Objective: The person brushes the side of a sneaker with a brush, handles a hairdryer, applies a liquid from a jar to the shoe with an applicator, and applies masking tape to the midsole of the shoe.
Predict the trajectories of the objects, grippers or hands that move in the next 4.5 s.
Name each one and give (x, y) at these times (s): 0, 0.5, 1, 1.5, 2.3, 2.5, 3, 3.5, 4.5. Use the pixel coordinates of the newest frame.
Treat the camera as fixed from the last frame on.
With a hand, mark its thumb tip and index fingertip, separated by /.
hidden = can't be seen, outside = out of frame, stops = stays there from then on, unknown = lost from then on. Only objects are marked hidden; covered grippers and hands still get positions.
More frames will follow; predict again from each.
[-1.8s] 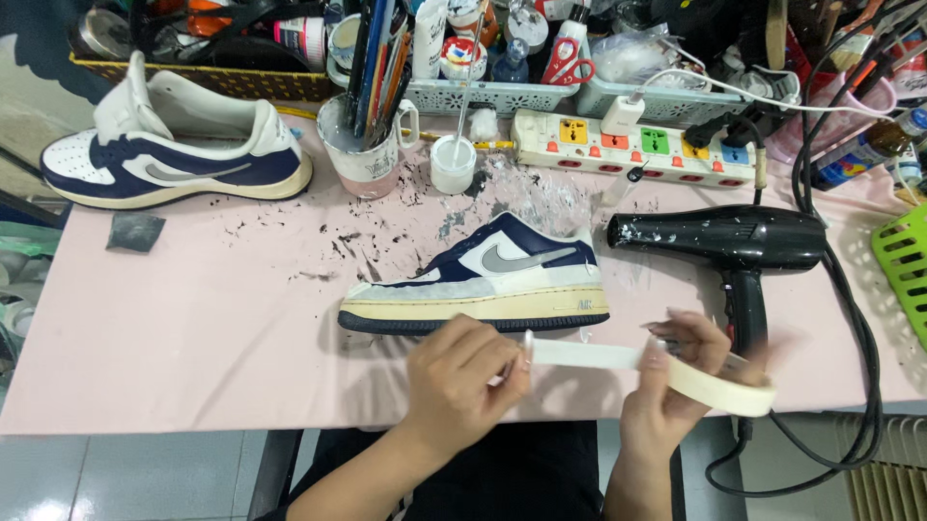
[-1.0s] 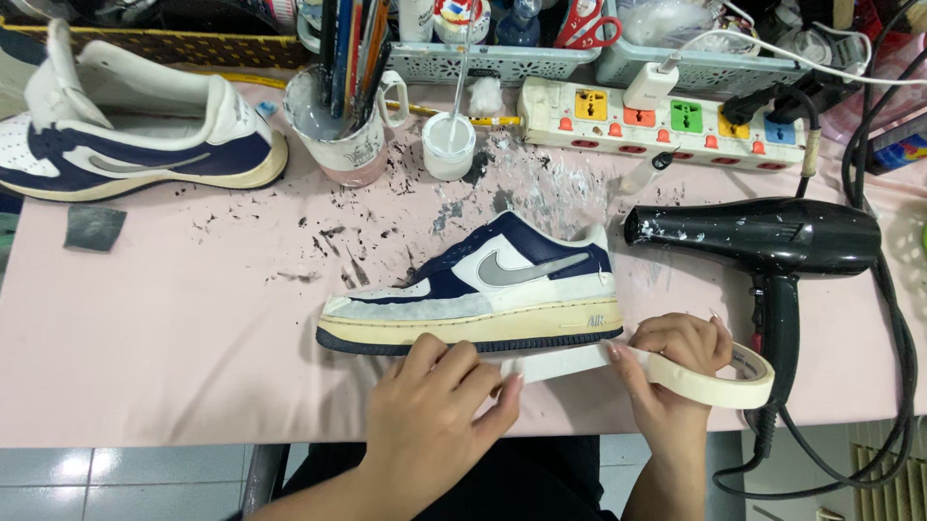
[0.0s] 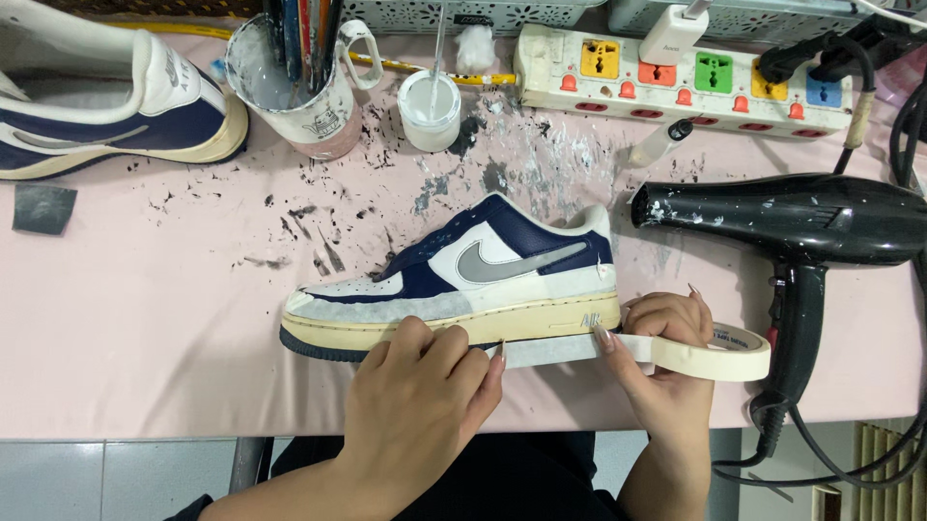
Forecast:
roll of masking tape: (708, 350) (696, 364) (679, 366) (670, 373) (690, 349) (702, 350) (684, 358) (678, 353) (671, 358)
left hand: (501, 365)/(471, 376) (499, 360)/(465, 376) (465, 364)/(478, 320) (502, 369)/(520, 319) (502, 379)/(569, 334) (518, 383)/(568, 332) (510, 378)/(577, 338) (516, 396)/(545, 326) (488, 357)/(546, 216)
right hand: (599, 337)/(632, 350) (595, 333)/(631, 331) (607, 331)/(634, 318) (572, 337)/(629, 314) (624, 323)/(634, 324) (632, 321)/(644, 324) (624, 322)/(636, 324) (625, 323)/(634, 315) (627, 319)/(632, 307)

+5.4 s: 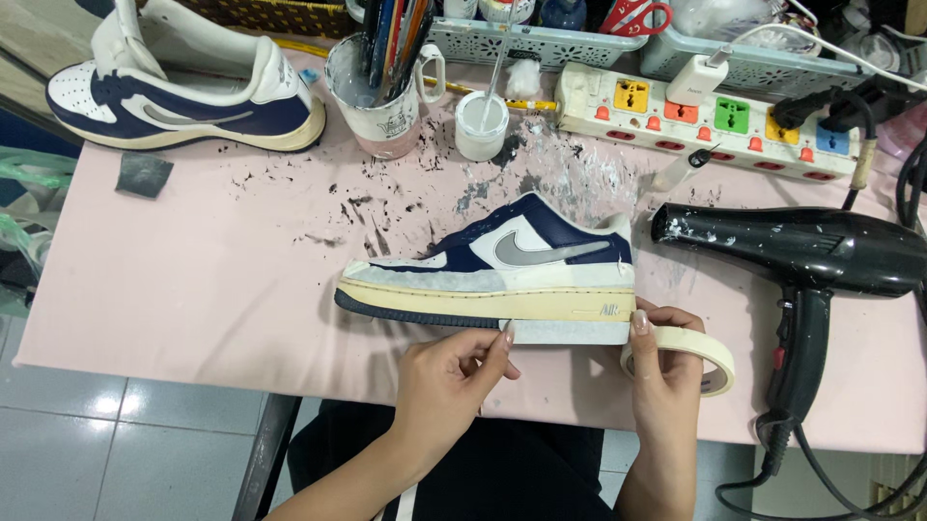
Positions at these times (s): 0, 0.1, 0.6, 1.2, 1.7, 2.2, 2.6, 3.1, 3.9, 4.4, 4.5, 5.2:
roll of masking tape: (684, 359) (682, 361) (685, 363) (684, 360) (690, 360) (693, 362) (694, 363) (723, 371) (715, 370) (718, 378) (718, 377) (710, 370)
left hand: (512, 344)/(514, 354) (516, 346)/(515, 351) (511, 344)/(499, 352) (512, 344)/(495, 356) (514, 364)/(526, 327) (523, 382)/(542, 330) (558, 368)/(592, 321) (529, 370)/(563, 338) (519, 367)/(548, 343) (520, 374)/(552, 352) (522, 374)/(552, 355) (524, 373)/(558, 347)
right hand: (642, 321)/(649, 315) (640, 321)/(648, 315) (641, 321)/(646, 317) (640, 322)/(646, 318) (641, 325)/(653, 324) (642, 324)/(652, 322) (636, 324)/(654, 319) (652, 342)/(671, 338) (653, 341)/(675, 339) (660, 350)/(682, 350) (660, 349)/(682, 350) (651, 342)/(671, 343)

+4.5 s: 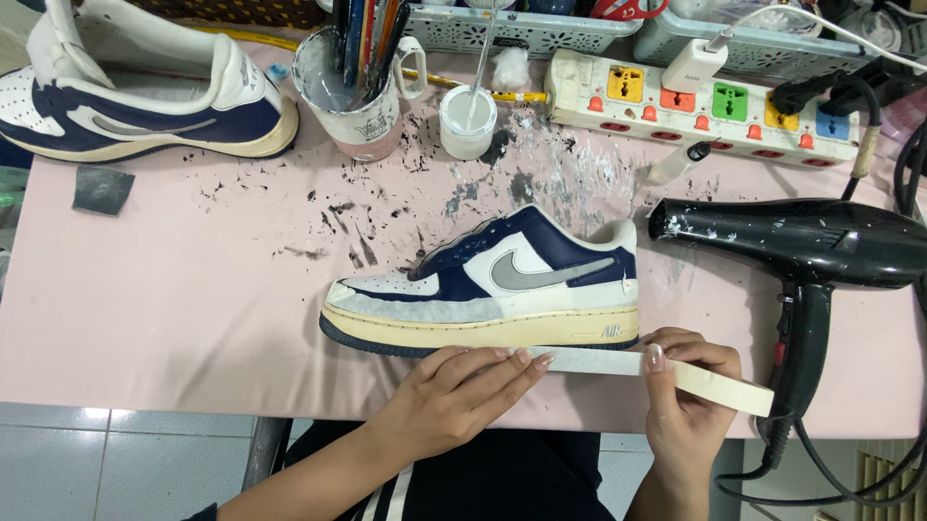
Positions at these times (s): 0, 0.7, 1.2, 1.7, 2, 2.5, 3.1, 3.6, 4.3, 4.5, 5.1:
navy and white sneaker with masking tape: (492, 291) (491, 295) (491, 293) (486, 284) (488, 284) (493, 284) (488, 283) (485, 278) (483, 274) (487, 271) (537, 277)
roll of masking tape: (716, 388) (707, 379) (707, 381) (704, 364) (697, 347) (694, 334) (698, 339) (698, 339) (698, 339) (698, 339) (782, 356)
left hand: (511, 386)/(541, 365) (512, 383)/(548, 357) (520, 380)/(555, 357) (522, 379)/(555, 351) (541, 382)/(559, 341) (542, 355)/(538, 326) (490, 358)/(518, 333) (535, 352)/(542, 295) (550, 337)/(536, 262) (613, 309)/(609, 205) (618, 384)/(701, 215)
right hand: (653, 352)/(676, 352) (644, 343)/(665, 344) (637, 340)/(660, 342) (631, 332)/(649, 316) (633, 330)/(643, 313) (647, 336)/(694, 324) (568, 351)/(575, 340) (566, 344)/(581, 333) (590, 347)/(596, 312) (730, 312)/(722, 311) (694, 335)/(698, 319)

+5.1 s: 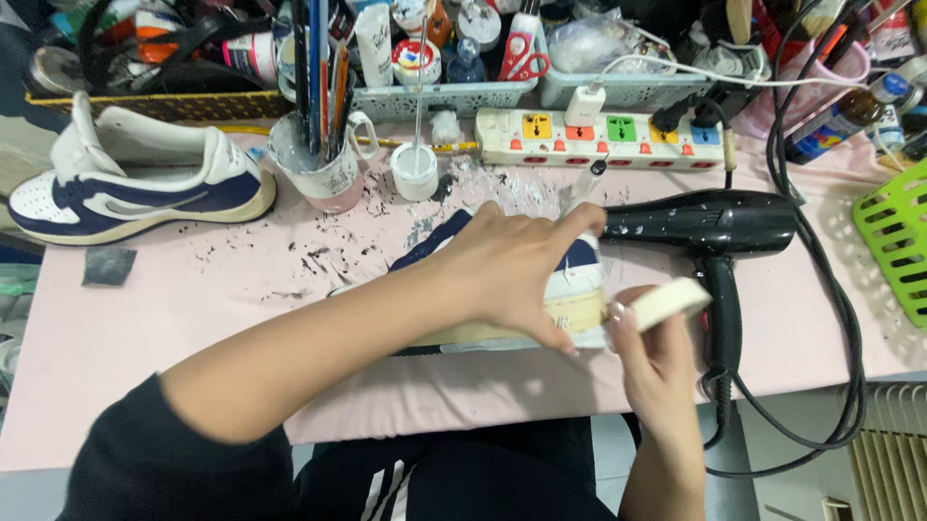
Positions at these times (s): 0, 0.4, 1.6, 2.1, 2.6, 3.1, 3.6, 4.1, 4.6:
navy and white sneaker with masking tape: (485, 285) (528, 248) (520, 265) (525, 264) (514, 264) (502, 265) (511, 238) (463, 240) (482, 225)
roll of masking tape: (663, 307) (808, 358) (849, 348) (846, 320) (810, 356) (776, 354) (742, 337) (732, 246) (832, 115)
left hand: (560, 356)/(590, 221) (577, 378)/(602, 192) (567, 394)/(511, 229) (563, 379)/(511, 237) (557, 374)/(482, 234) (543, 372)/(465, 242) (541, 308)/(457, 197) (531, 340)/(435, 179) (551, 323)/(461, 168)
right hand: (618, 315)/(619, 304) (649, 314)/(687, 285) (626, 285)/(665, 308) (626, 348)/(678, 329) (616, 353)/(665, 339) (594, 355)/(647, 327) (584, 303)/(619, 205) (573, 296)/(586, 224) (612, 278)/(647, 234)

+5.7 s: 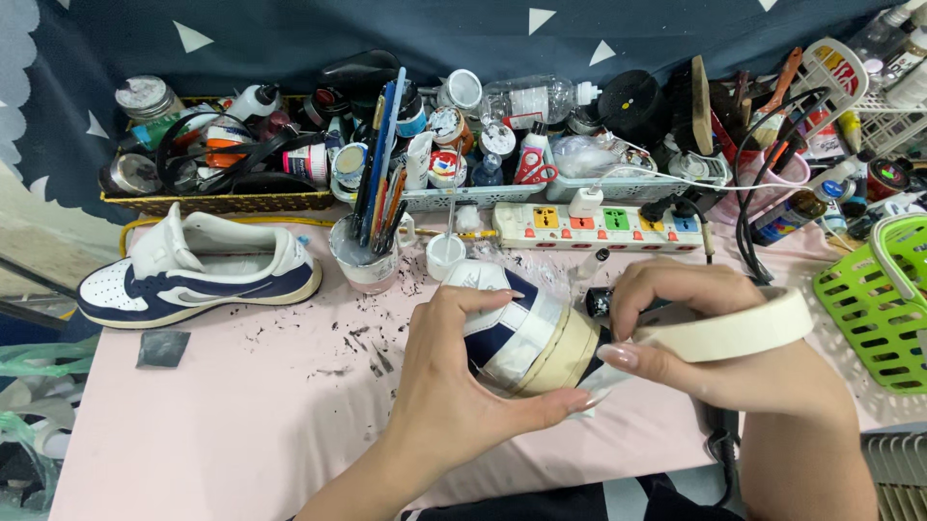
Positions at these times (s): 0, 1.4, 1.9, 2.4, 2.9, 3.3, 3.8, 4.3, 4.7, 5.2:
navy and white sneaker with masking tape: (521, 330) (468, 364) (447, 367) (421, 357) (399, 388) (406, 391) (401, 398) (465, 384) (480, 343) (455, 341)
roll of masking tape: (727, 326) (642, 327) (616, 336) (601, 344) (559, 379) (594, 386) (585, 388) (611, 460) (557, 430) (499, 431)
left hand: (576, 408)/(494, 296) (501, 446)/(426, 334) (486, 439)/(409, 326) (458, 415)/(384, 311) (422, 461)/(360, 349) (419, 435)/(373, 363) (430, 466)/(364, 365) (409, 378)/(373, 401) (400, 327)/(395, 353) (384, 375)/(363, 363)
right hand: (614, 360)/(631, 339) (539, 349)/(565, 354) (506, 352)/(534, 362) (534, 341)/(524, 367) (484, 396)/(506, 409) (505, 397)/(533, 414) (491, 383)/(513, 405) (514, 406)/(533, 427) (486, 387)/(503, 398) (428, 416)/(444, 413)

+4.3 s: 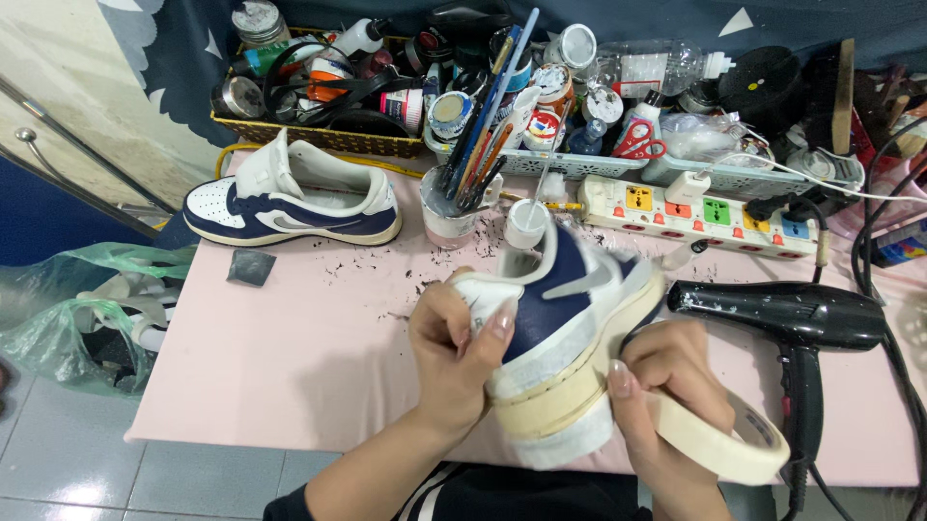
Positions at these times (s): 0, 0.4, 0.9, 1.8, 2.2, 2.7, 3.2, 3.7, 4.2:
navy and white sneaker with masking tape: (562, 333) (561, 302) (535, 296) (530, 295) (531, 289) (532, 291) (534, 290) stops
roll of masking tape: (717, 433) (637, 398) (569, 391) (580, 392) (594, 364) (613, 355) (636, 347) (620, 347) (617, 344)
left hand: (506, 318)/(466, 335) (479, 275)/(470, 300) (458, 319)/(438, 304) (488, 390)/(499, 355) (493, 385)/(492, 359) (495, 384)/(494, 358) (488, 374)/(497, 357) (493, 361)/(491, 355) (518, 358)/(496, 326)
right hand: (610, 364)/(629, 387) (565, 345)/(583, 358) (496, 365)/(515, 364) (506, 368)/(528, 366) (530, 380)/(538, 347) (580, 340)/(574, 333) (565, 351)/(586, 350) (549, 341)/(568, 340) (547, 334)/(574, 311)

